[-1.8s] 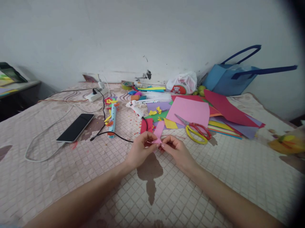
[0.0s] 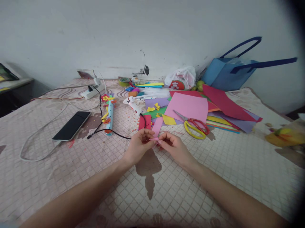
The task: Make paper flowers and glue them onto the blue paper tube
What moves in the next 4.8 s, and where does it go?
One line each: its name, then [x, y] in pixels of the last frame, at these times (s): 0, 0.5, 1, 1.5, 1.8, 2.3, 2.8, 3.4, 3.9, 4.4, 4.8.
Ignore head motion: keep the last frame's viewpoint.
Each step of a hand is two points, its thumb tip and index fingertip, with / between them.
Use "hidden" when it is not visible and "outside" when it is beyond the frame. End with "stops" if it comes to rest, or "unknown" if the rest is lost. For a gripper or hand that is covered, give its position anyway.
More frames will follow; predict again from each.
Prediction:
left hand: [158, 141]/[155, 135] [159, 139]/[155, 142] [158, 139]/[154, 143] [158, 139]/[154, 144] [159, 142]/[155, 145] [161, 143]/[157, 145] [157, 137]/[157, 144] [161, 142]/[158, 148] [163, 147]/[158, 152] [166, 153]/[160, 155] [166, 152]/[161, 154]

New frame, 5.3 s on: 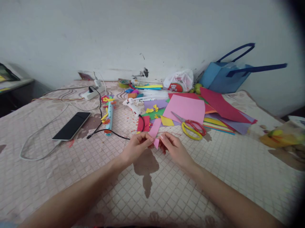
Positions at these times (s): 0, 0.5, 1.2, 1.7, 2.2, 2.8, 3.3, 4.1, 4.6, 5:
left hand: [156, 138]/[153, 145] [156, 139]/[152, 146] [157, 141]/[153, 146] [156, 138]/[154, 143] [156, 142]/[155, 143] [153, 144]/[156, 140] [156, 142]/[153, 140] [156, 142]/[153, 139] [156, 142]/[153, 136] [156, 142]/[153, 136]
right hand: [161, 136]/[161, 144] [156, 141]/[160, 146] [157, 143]/[160, 148] [156, 143]/[161, 147] [158, 140]/[160, 145] [163, 140]/[158, 139] [159, 142]/[159, 140] stops

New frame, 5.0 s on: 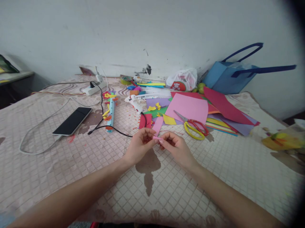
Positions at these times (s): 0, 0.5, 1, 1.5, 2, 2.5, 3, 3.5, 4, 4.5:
small pink paper square: [157, 138] [157, 138] [157, 138] [157, 138] [157, 138] [158, 138] [157, 138] [158, 139] [160, 143] [161, 147]
left hand: [159, 140]/[155, 134] [159, 139]/[156, 142] [159, 139]/[156, 142] [159, 140]/[157, 141] [159, 140]/[157, 141] [160, 139]/[157, 141] [159, 139]/[157, 141] [159, 139]/[157, 142] [161, 142]/[158, 146] [161, 142]/[158, 148]
right hand: [160, 140]/[161, 142] [160, 141]/[161, 142] [160, 140]/[161, 142] [160, 141]/[161, 143] [159, 141]/[161, 142] [160, 140]/[161, 142] [160, 140]/[161, 143] [160, 140]/[162, 144] [161, 142]/[163, 145] [163, 147]/[167, 150]

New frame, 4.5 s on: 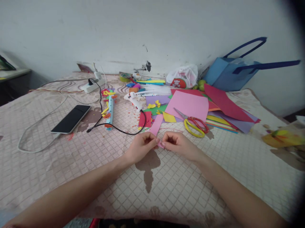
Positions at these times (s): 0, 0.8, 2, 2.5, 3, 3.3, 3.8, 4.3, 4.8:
small pink paper square: [161, 145] [160, 146] [157, 139] [159, 139] [159, 140] [159, 140] [158, 138] stops
left hand: [161, 140]/[157, 146] [163, 141]/[158, 146] [164, 146]/[159, 150] [158, 134]/[157, 141] [159, 135]/[157, 141] [160, 137]/[158, 139] [158, 140]/[158, 136] [155, 138]/[153, 133] [150, 139]/[156, 134]
right hand: [162, 144]/[166, 147] [162, 144]/[164, 147] [160, 140]/[164, 145] [161, 139]/[164, 143] [160, 139]/[163, 144] [161, 141]/[164, 145] [161, 138]/[162, 141] [163, 139]/[163, 134] [165, 139]/[159, 135]

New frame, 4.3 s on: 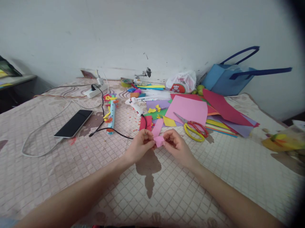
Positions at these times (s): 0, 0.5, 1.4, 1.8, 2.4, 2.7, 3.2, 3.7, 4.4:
right hand: [164, 143]/[163, 138] [166, 143]/[160, 139] [162, 141]/[163, 141] [162, 142]/[163, 143] [161, 142]/[163, 137] [161, 142]/[161, 144] [161, 142]/[161, 145] [160, 142]/[161, 145] [160, 145]/[162, 149]

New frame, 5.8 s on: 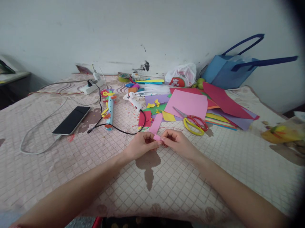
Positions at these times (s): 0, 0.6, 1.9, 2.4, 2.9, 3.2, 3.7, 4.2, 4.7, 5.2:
small pink paper square: [157, 138] [159, 139] [159, 133] [159, 134] [159, 135] [158, 135] [159, 136] [168, 126] [163, 135] [159, 136]
left hand: [162, 143]/[158, 146] [160, 139]/[155, 143] [157, 132]/[156, 135] [157, 135]/[156, 134] [157, 132]/[156, 135] [156, 131]/[156, 135] [157, 134]/[157, 138] [157, 135]/[158, 141] [161, 137]/[159, 138] [157, 133]/[157, 137]
right hand: [161, 139]/[163, 143] [160, 139]/[162, 142] [162, 135]/[163, 135] [164, 132]/[162, 131] [163, 134]/[163, 135] [162, 135]/[161, 134] [163, 133]/[162, 135] [174, 122]/[172, 127] [168, 131]/[166, 136] [164, 137]/[163, 139]

